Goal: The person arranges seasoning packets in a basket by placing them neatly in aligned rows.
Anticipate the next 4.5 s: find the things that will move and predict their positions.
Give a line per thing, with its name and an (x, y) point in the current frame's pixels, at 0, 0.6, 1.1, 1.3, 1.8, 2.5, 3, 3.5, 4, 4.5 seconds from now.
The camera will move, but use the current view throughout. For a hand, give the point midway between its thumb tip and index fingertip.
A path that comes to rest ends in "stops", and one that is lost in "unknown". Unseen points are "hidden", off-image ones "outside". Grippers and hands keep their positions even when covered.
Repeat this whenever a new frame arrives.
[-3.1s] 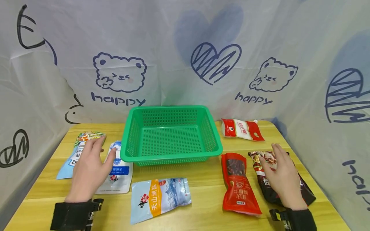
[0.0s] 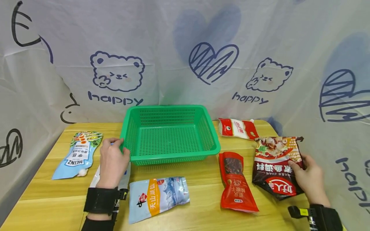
dark brown fish seasoning packet: (277, 166) (275, 152) (249, 140) (237, 135) (203, 131) (185, 132) (183, 134) (179, 137) (177, 137) (172, 130)
left hand: (125, 142) (126, 142) (125, 142) (125, 142) (124, 143) (128, 137) (154, 123) (162, 127) (160, 125) (154, 123)
right hand: (288, 155) (287, 139) (264, 129) (249, 126) (217, 123) (198, 123) (196, 125) (193, 126) (194, 125) (197, 124)

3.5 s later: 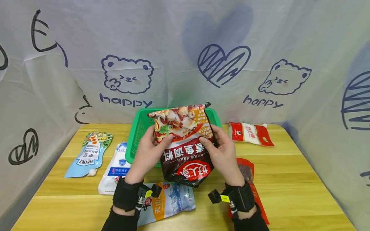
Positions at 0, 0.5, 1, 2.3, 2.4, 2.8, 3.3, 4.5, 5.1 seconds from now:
dark brown fish seasoning packet: (184, 142) (183, 142) (177, 134) (193, 137) (192, 138) (189, 141) (188, 135) (195, 134) (188, 149)
left hand: (168, 131) (167, 129) (161, 126) (159, 129) (162, 131) (165, 134) (161, 131) (171, 134) (169, 135)
right hand: (201, 130) (202, 129) (204, 128) (213, 130) (212, 131) (210, 132) (215, 124) (212, 129) (205, 136)

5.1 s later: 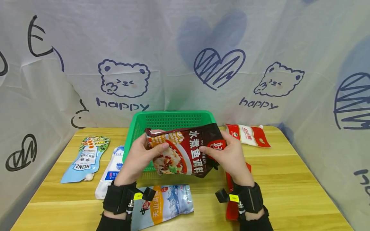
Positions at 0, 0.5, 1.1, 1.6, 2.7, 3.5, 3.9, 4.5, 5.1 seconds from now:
dark brown fish seasoning packet: (185, 151) (182, 151) (178, 138) (177, 132) (190, 138) (187, 145) (183, 139) (193, 130) (215, 122)
left hand: (166, 137) (164, 136) (153, 127) (152, 126) (159, 133) (164, 136) (160, 134) (154, 130) (133, 134)
right hand: (202, 138) (200, 138) (209, 129) (199, 134) (206, 133) (202, 136) (197, 140) (206, 132) (222, 125)

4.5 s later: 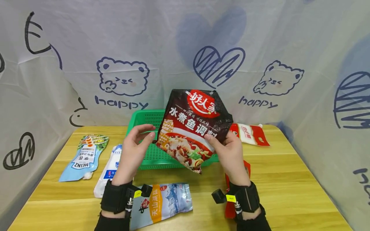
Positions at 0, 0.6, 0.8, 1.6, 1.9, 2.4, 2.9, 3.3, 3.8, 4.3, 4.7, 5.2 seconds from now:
dark brown fish seasoning packet: (192, 128) (214, 121) (217, 121) (211, 125) (209, 127) (212, 128) stops
left hand: (153, 129) (131, 133) (131, 136) (129, 141) stops
right hand: (205, 131) (221, 124) (221, 122) (211, 124) (210, 126) (216, 126) (225, 123) (234, 121) (242, 125) (239, 134) (237, 134) (234, 131)

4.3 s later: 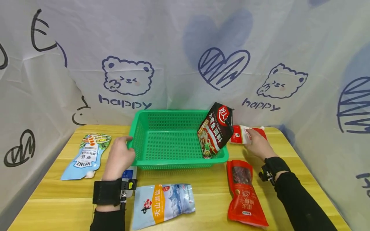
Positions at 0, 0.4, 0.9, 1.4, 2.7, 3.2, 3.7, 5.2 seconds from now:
red and white spouted sugar pouch: (246, 134) (245, 133) (245, 133) (245, 140) (255, 131) hidden (200, 132) (182, 132)
left hand: (132, 141) (132, 142) (132, 142) (133, 142) (132, 142) (132, 142) (136, 134) (168, 131)
right hand: (241, 136) (239, 136) (237, 132) (239, 138) (258, 132) (230, 133) (206, 133) (191, 138)

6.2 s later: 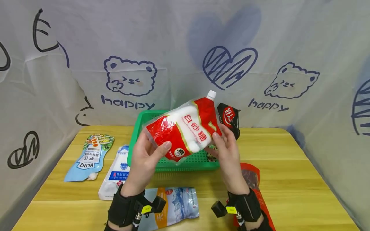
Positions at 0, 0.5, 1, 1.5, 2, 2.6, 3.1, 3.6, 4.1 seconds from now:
red and white spouted sugar pouch: (185, 130) (190, 135) (195, 140) (191, 146) (192, 142) (191, 144) (186, 152) (187, 165) (192, 167)
left hand: (165, 132) (167, 136) (171, 141) (177, 144) (176, 141) (178, 142) (172, 139) (178, 148) (183, 150)
right hand: (214, 128) (219, 129) (221, 129) (215, 132) (208, 133) (196, 141) (192, 148) (199, 146) (204, 146)

